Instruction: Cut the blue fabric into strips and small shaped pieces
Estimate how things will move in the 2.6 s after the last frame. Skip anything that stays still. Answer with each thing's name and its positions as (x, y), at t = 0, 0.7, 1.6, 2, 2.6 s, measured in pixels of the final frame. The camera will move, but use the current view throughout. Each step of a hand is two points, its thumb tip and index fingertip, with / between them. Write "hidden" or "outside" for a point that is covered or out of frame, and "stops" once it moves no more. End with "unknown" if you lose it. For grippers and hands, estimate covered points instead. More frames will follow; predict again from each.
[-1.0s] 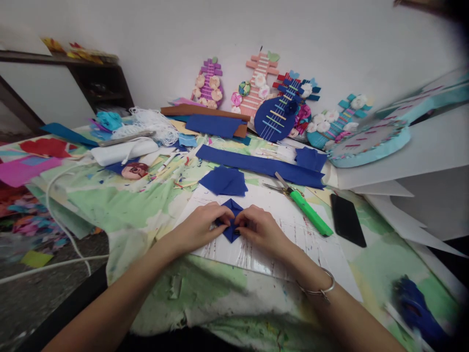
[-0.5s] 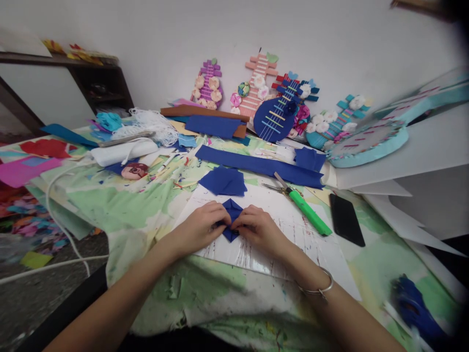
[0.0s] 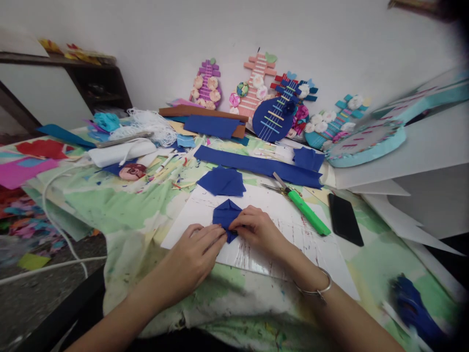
left hand: (215, 252)/(230, 240) (220, 235)/(233, 229) (223, 226)/(229, 220) (223, 227)/(229, 224) (222, 227)/(228, 230)

